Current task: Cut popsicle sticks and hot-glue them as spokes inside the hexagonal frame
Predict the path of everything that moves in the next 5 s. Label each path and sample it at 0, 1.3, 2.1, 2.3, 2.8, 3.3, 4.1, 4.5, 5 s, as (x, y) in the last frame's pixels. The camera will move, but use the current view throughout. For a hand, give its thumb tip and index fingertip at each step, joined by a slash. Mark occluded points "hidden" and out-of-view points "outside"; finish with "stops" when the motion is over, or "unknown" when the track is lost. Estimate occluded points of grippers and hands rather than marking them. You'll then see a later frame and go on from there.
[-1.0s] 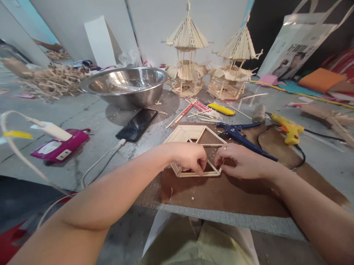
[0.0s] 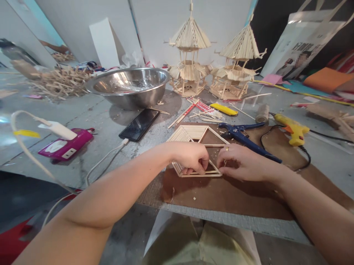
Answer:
thin wooden stick: (205, 172) (205, 173) (207, 166) (216, 151) (214, 153) (207, 170) (204, 173) stops
left hand: (203, 176)/(202, 177) (204, 175)/(203, 176) (212, 169)/(210, 167) (218, 147)/(214, 145) (210, 155)/(209, 154) (204, 174)/(204, 173) (203, 177)/(201, 176) stops
right hand: (224, 170)/(221, 172) (221, 170)/(220, 172) (221, 153)/(218, 154) (219, 158)/(218, 157) (220, 156)/(224, 164) (219, 168)/(214, 165) (225, 172)/(222, 174) stops

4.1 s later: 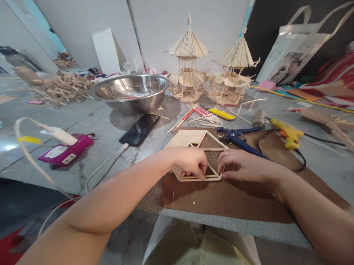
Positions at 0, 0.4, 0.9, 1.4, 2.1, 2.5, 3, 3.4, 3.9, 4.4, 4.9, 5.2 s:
yellow hot glue gun: (288, 132) (288, 132) (288, 132) (286, 129) (293, 111) (267, 119) (247, 137) (248, 139) (246, 139) (252, 134) (262, 123) (261, 124)
thin wooden stick: (204, 177) (203, 176) (202, 177) (201, 175) (207, 133) (195, 119) (194, 121) (194, 120) (195, 120) (195, 117) (208, 139) (207, 139)
left hand: (203, 181)/(201, 180) (204, 181)/(202, 180) (204, 181)/(200, 180) (202, 178)/(200, 178) (210, 132)/(205, 134) (198, 120)/(195, 122) (194, 119)/(194, 121) (195, 118)/(195, 121) (195, 119)/(195, 122) (199, 118)/(196, 122) (212, 137)/(208, 140) (211, 138)/(208, 141)
right hand: (224, 176)/(221, 178) (224, 175)/(221, 178) (224, 175)/(221, 178) (287, 123)/(290, 124) (292, 117)/(289, 121) (252, 133)/(252, 130) (232, 149)/(232, 143) (232, 148)/(236, 144) (232, 148)/(237, 145) (237, 145)/(241, 141) (260, 131)/(248, 139) (259, 132)/(249, 139)

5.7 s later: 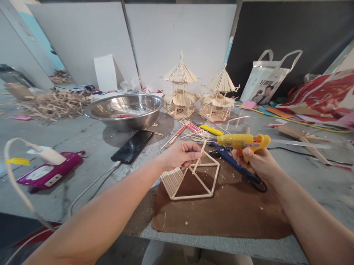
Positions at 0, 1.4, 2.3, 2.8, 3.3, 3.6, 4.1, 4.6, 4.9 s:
yellow hot glue gun: (244, 142) (211, 175) (213, 175) (239, 156) (234, 159) (234, 159) (233, 158) (233, 157) (234, 154)
thin wooden stick: (199, 157) (194, 156) (196, 156) (195, 184) (193, 193) stops
left hand: (203, 156)/(200, 158) (201, 155)/(197, 158) (201, 157)/(198, 159) (197, 185)/(197, 185) (196, 194)/(196, 194) (196, 196)/(196, 196) stops
right hand: (241, 149)/(237, 154) (213, 183)/(215, 185) (215, 182)/(216, 184) (243, 160)/(243, 170) (237, 163)/(239, 172) (237, 163)/(239, 173) (237, 162)/(237, 171) (236, 161)/(236, 171) (237, 158)/(235, 167)

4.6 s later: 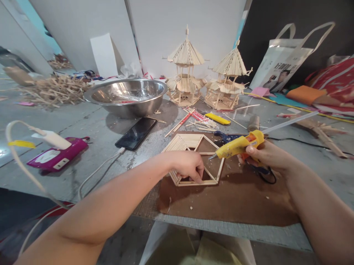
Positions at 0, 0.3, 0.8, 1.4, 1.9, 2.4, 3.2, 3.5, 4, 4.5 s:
yellow hot glue gun: (241, 145) (242, 143) (244, 142) (244, 142) (276, 122) (272, 130) stops
right hand: (244, 149)/(241, 160) (246, 147)/(242, 155) (247, 146)/(241, 154) (246, 146)/(242, 154) (273, 123)/(275, 126) (269, 131)/(267, 137) (213, 180)/(217, 178) stops

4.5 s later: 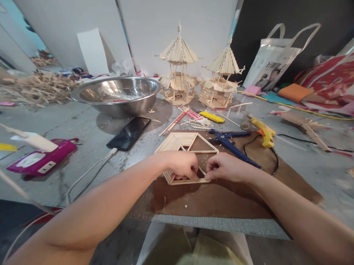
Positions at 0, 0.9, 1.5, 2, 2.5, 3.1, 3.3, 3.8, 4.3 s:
thin wooden stick: (190, 180) (190, 181) (190, 181) (190, 180) (191, 172) stops
left hand: (197, 181)/(189, 181) (196, 182)/(189, 182) (195, 183)/(189, 182) (198, 181)/(190, 181) (196, 134)/(193, 140) (175, 106)/(172, 100) (177, 92)/(179, 75) (198, 119)/(199, 119) (197, 116)/(196, 118)
right hand: (207, 179)/(210, 178) (208, 180)/(211, 178) (207, 179)/(211, 177) (209, 180)/(210, 178) (209, 176)/(210, 173) (229, 137)/(223, 136) (230, 136)/(225, 135) (225, 138)/(222, 138) (223, 139)/(221, 141)

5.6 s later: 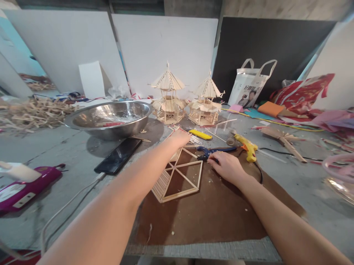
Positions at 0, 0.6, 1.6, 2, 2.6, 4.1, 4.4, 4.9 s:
thin wooden stick: hidden (187, 163) (181, 190) (187, 153) hidden hidden hidden hidden
thin wooden stick: hidden hidden hidden hidden hidden (215, 160) (207, 156) (205, 161)
left hand: (186, 140)/(187, 141) (187, 167)/(190, 167) (183, 190)/(184, 191) (184, 157)/(183, 157) (192, 146)/(192, 144) (197, 162)/(197, 154) (196, 160)/(197, 151) (199, 166)/(202, 154)
right hand: (210, 160)/(209, 162) (210, 162)/(208, 162) (198, 177)/(198, 177) (203, 169)/(201, 169) (203, 168)/(202, 170) (213, 151)/(210, 158) (207, 159)/(205, 157) (209, 167)/(203, 164)

